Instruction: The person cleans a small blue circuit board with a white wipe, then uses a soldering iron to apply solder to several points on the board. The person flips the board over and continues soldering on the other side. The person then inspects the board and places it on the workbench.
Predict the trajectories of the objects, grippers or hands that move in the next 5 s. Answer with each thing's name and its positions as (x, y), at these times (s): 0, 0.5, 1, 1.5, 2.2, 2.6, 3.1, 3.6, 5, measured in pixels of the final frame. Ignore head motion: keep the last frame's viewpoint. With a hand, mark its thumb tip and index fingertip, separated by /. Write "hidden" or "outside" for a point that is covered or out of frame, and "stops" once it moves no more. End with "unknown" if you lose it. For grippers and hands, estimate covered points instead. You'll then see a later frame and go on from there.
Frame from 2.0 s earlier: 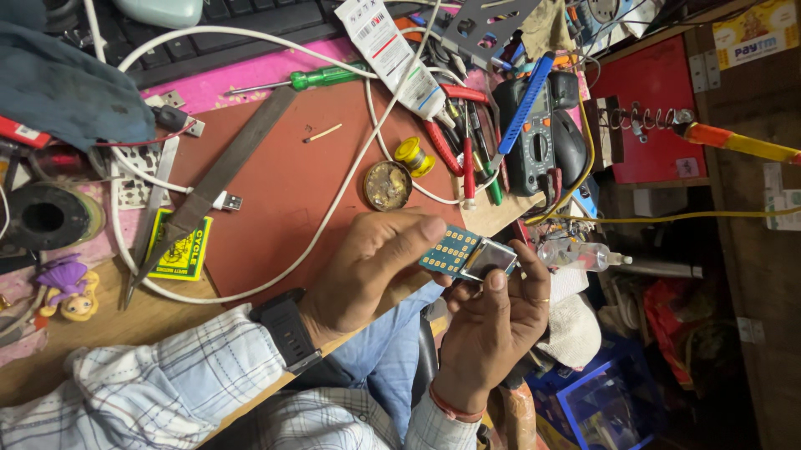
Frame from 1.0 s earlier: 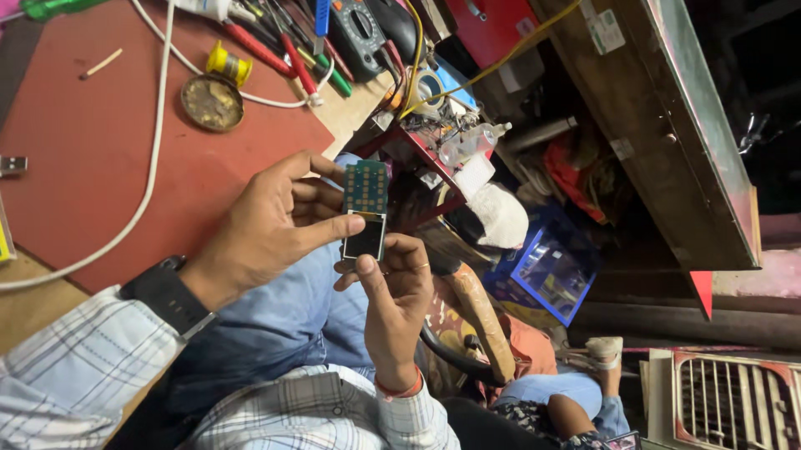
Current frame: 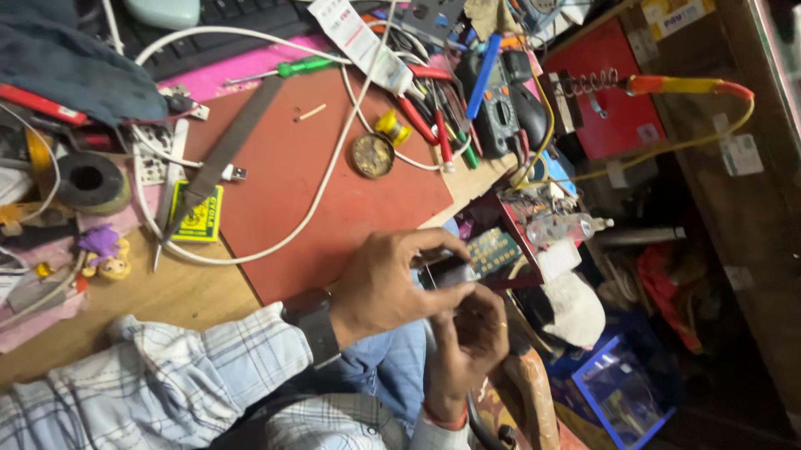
small blue circuit board with screen: (476, 260) (397, 111) (365, 132) (338, 151) (331, 170) (324, 168) (324, 165) hidden (329, 158)
dark blue-grey cloth: (73, 81) (73, 81) (73, 81) (73, 81) (437, 116) (324, 219) (330, 205) (345, 168) (451, 101)
left hand: (465, 288)/(461, 257) (383, 149)/(387, 110) (319, 157)/(323, 146) (323, 189)/(323, 174) (322, 211)/(304, 152) (300, 219)/(297, 136) (313, 213)/(299, 144) (321, 212)/(301, 145) (323, 196)/(303, 152)
right hand: (443, 306)/(468, 288) (472, 267)/(491, 253) (397, 261)/(414, 219) (458, 89)/(466, 70) (434, 124)/(455, 101) (332, 226)/(315, 202) (348, 211)/(336, 197) (369, 204)/(345, 183) (458, 143)/(485, 117)

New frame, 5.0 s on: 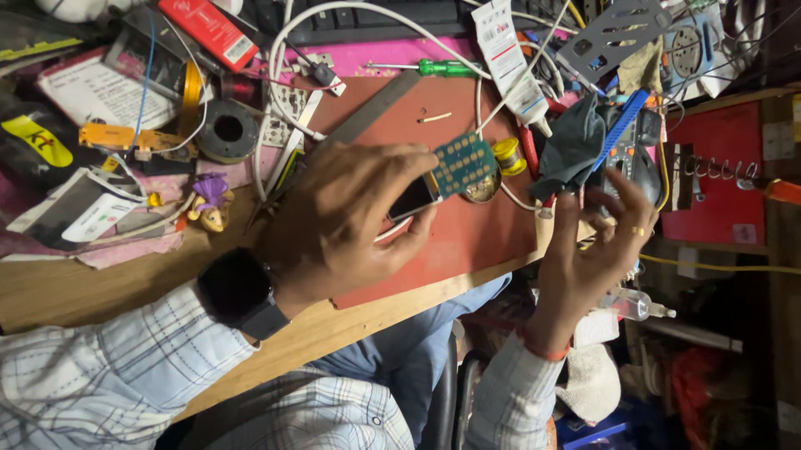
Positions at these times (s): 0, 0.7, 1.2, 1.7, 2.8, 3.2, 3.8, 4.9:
small blue circuit board with screen: (446, 175) (429, 161) (426, 167) (425, 169) (444, 180) (449, 183) (478, 249) (457, 243)
dark blue-grey cloth: (573, 146) (394, 264) (416, 249) (438, 246) hidden hidden (540, 305) (544, 254)
left hand: (423, 211)/(424, 163) (422, 191)/(413, 136) (419, 192)/(412, 144) (418, 196)/(409, 160) (431, 216)/(417, 181) (429, 221)/(425, 192) (445, 283)/(453, 242) (434, 276)/(444, 242)
right hand: (565, 193)/(608, 177) (421, 290)/(406, 274) (443, 293)/(427, 268) (462, 286)/(448, 264) (421, 291)/(419, 294) (428, 300)/(420, 306) (524, 274)/(525, 275) (561, 216)/(564, 219)

